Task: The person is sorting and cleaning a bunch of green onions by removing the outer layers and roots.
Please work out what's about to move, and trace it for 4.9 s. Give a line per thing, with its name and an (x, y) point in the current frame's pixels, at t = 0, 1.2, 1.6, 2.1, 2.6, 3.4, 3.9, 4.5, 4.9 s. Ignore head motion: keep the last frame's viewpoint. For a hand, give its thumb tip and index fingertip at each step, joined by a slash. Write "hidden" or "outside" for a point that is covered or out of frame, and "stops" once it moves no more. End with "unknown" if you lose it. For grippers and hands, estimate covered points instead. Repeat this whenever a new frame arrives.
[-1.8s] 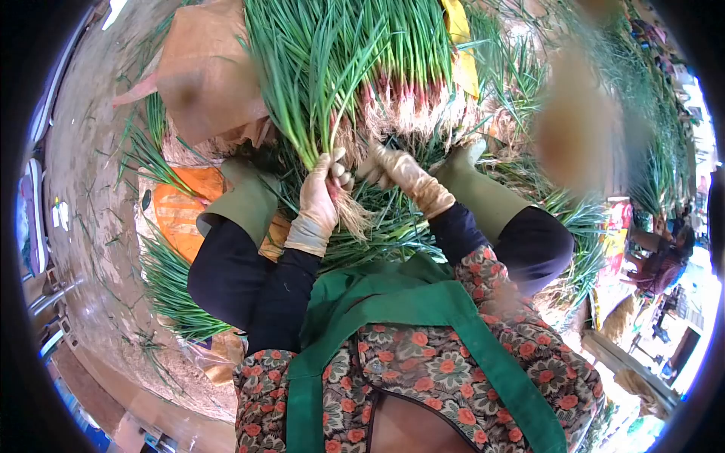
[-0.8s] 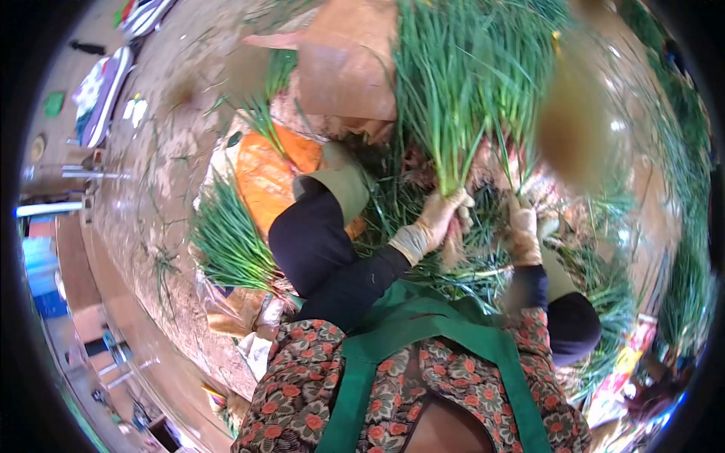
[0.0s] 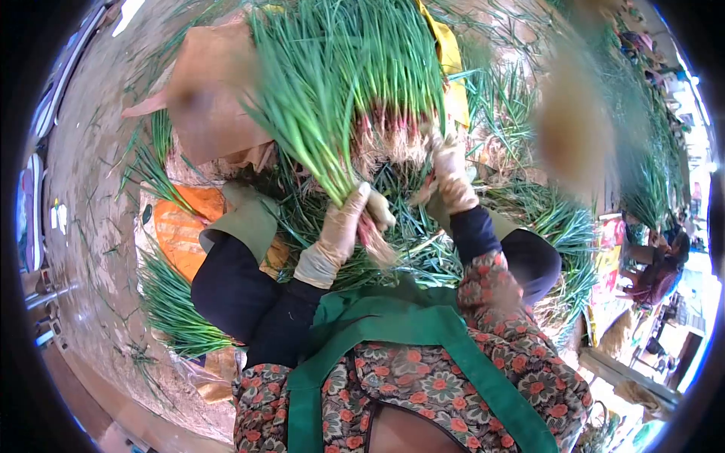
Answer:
bunch of green onions: (324, 164) (321, 160) (320, 158) (323, 162) (334, 167) (332, 160) (298, 155) (322, 164) (286, 150)
left hand: (360, 183)/(376, 205) (342, 180)/(351, 179) (351, 177)/(354, 177) (341, 176)/(349, 180) (362, 188)/(363, 186) (356, 186)/(354, 186) (331, 166)/(337, 166) (356, 185)/(354, 182) (307, 157)/(321, 143)
right hand: (427, 131)/(420, 134) (407, 127)/(406, 124) (394, 130)/(397, 129) (412, 133)/(411, 135) (382, 154)/(375, 154) (372, 172)/(367, 170) (480, 118)/(483, 114) (375, 164)/(375, 158) (530, 134)/(539, 130)

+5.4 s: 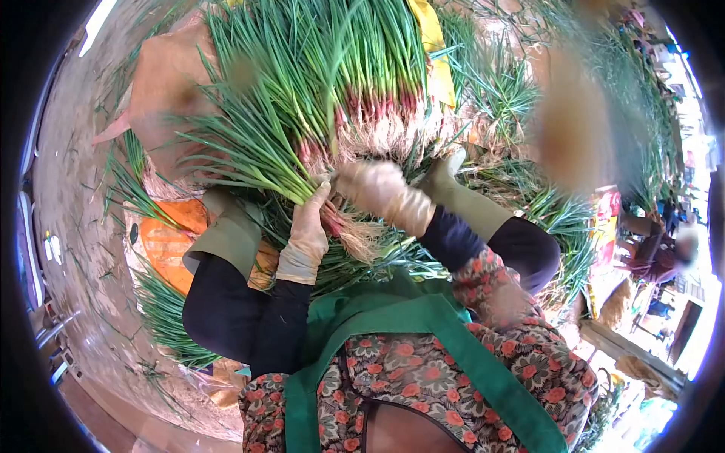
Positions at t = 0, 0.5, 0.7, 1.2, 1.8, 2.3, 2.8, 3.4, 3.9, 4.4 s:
bunch of green onions: (287, 174) (283, 170) (288, 171) (291, 167) (300, 174) (318, 178) (314, 180) (315, 182) (312, 184) (271, 179)
left hand: (320, 182)/(325, 178) (319, 184)/(322, 178) (323, 187)/(325, 180) (326, 184)/(332, 177) (333, 191)/(338, 189) (345, 202)/(347, 200) (351, 205)/(349, 202) (346, 198)/(353, 208) (335, 201)/(348, 206) (302, 185)/(316, 177)
right hand: (344, 181)/(349, 173) (361, 85)/(371, 82) (354, 135)/(355, 133) (421, 108)/(427, 101) (351, 221)/(347, 203) (349, 171)/(348, 179) (356, 162)/(349, 162) (355, 164)/(348, 168) (338, 180)/(335, 180) (366, 128)/(365, 123)

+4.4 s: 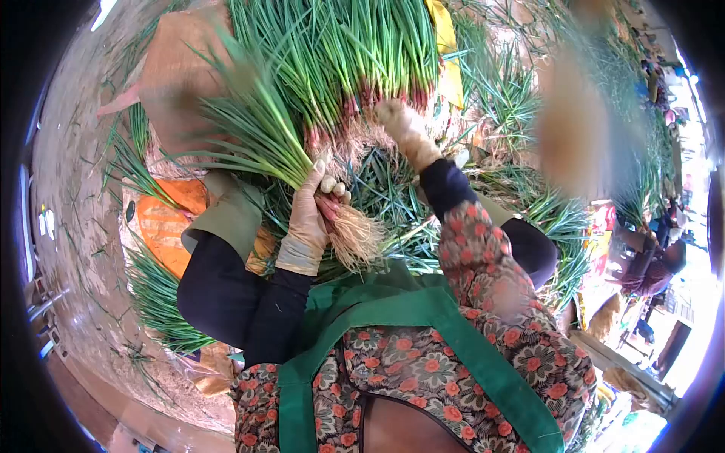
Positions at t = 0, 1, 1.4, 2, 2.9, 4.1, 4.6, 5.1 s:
bunch of green onions: (284, 156) (297, 157) (313, 161) (288, 153) (303, 160) (299, 155) (304, 147) (308, 157)
single green onion: hidden (367, 81) (339, 152) hidden hidden hidden hidden hidden
left hand: (316, 165)/(329, 159) (335, 169)/(344, 171) (354, 184)/(357, 187) (325, 170)/(332, 163) (338, 174)/(344, 178) (332, 167)/(339, 172) (331, 162)/(342, 159) (338, 171)/(345, 173)
right hand: (377, 120)/(376, 115) (365, 111)/(374, 111) (355, 156)/(351, 156) (367, 105)/(376, 102) (467, 134)/(464, 128) (344, 144)/(334, 154) (397, 101)/(409, 103) (365, 212)/(359, 198)

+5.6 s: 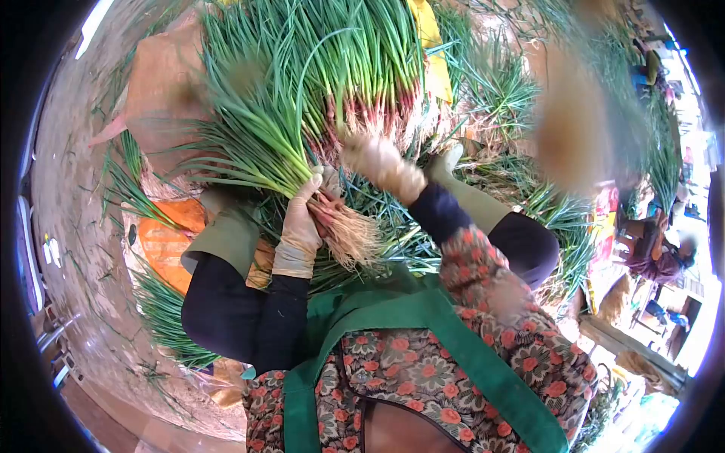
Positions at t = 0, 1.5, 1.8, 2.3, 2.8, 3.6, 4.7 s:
bunch of green onions: (282, 166) (281, 159) (294, 165) (291, 166) (288, 167) (288, 165) (291, 184)
left hand: (313, 175)/(318, 170) (311, 174)/(323, 168) (323, 178)/(334, 180) (318, 176)/(327, 179) (311, 179)/(324, 176) (321, 178)/(331, 176) (327, 200)/(332, 202)
right hand: (344, 158)/(346, 147) (361, 99)/(366, 98) (337, 144)/(343, 140) (339, 167)/(337, 165) (334, 142)/(333, 141) (357, 125)/(363, 123) (357, 167)/(358, 159)

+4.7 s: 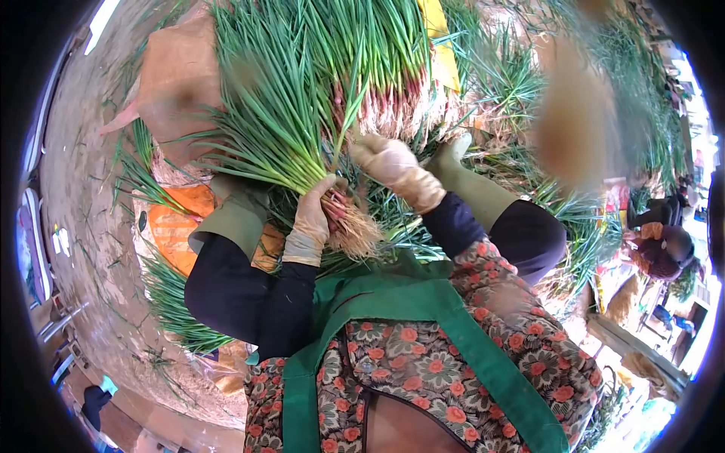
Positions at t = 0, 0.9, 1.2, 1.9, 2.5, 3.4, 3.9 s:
bunch of green onions: (298, 164) (328, 181) (305, 179) (285, 179) (279, 156) (271, 154) (289, 156)
single green onion: hidden (367, 127) (431, 116) hidden hidden hidden hidden
left hand: (333, 180)/(338, 183) (354, 203)/(365, 210) (313, 211)/(330, 205) (317, 192)/(324, 193) (306, 170)/(314, 162) (298, 163)/(315, 162) (329, 177)/(338, 183)
right hand: (362, 147)/(364, 140) (363, 174)/(368, 163) (423, 141)/(419, 144) (333, 152)/(332, 155) (362, 106)/(371, 105) (353, 79)/(362, 78) (333, 133)/(342, 126)

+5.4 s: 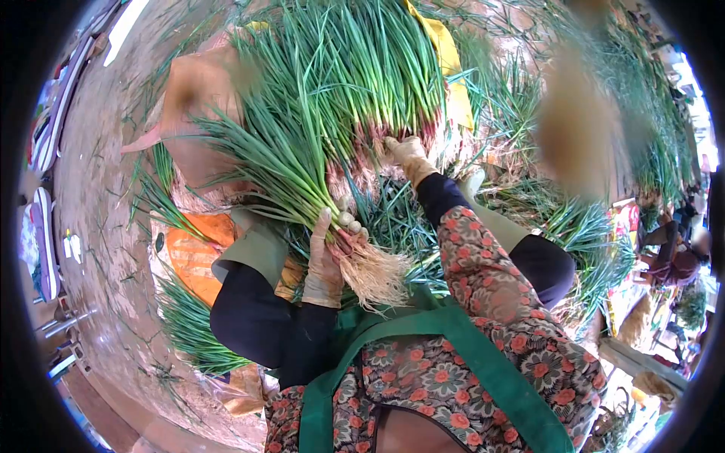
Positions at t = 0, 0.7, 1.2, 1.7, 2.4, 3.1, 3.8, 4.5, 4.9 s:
bunch of green onions: (304, 190) (318, 207) (320, 212) (295, 200) (318, 204) (317, 204) (258, 206) (303, 198) (304, 200)
single green onion: hidden hidden hidden hidden hidden hidden hidden (349, 151) (337, 166)
left hand: (326, 212)/(345, 204) (342, 219)/(355, 217) (342, 224)/(358, 231) (308, 222)/(328, 197) (349, 222)/(359, 221) (353, 228)/(365, 224) (277, 241)/(291, 219) (341, 216)/(358, 214) (337, 219)/(351, 219)
right hand: (389, 141)/(401, 139) (378, 256)/(372, 237) (361, 200)/(361, 202) (400, 193)/(398, 187) (357, 207)/(354, 203) (376, 197)/(374, 204) (409, 209)/(405, 209) (366, 201)/(369, 191) (386, 195)/(383, 200)

